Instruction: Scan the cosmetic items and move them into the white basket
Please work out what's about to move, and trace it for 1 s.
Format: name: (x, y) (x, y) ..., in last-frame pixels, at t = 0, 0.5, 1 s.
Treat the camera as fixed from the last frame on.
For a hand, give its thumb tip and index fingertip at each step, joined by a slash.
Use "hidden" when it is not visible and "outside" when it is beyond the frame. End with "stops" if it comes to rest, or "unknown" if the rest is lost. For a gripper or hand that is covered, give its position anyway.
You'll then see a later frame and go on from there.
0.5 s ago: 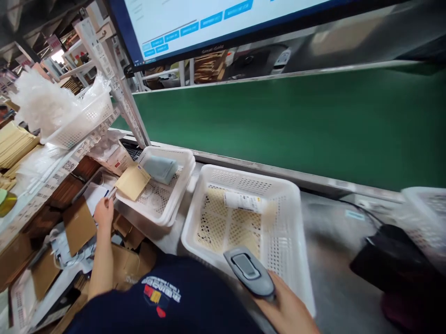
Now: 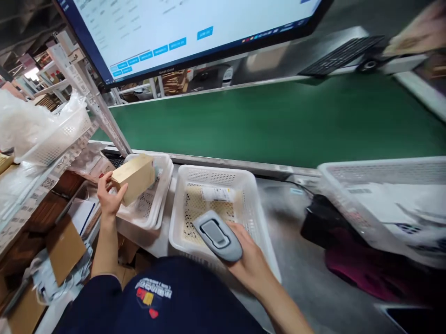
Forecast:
tan padded envelope: (135, 176) (211, 202) (211, 202)
left hand: (124, 184)/(111, 174) (159, 169)/(151, 164) (147, 177)/(147, 172)

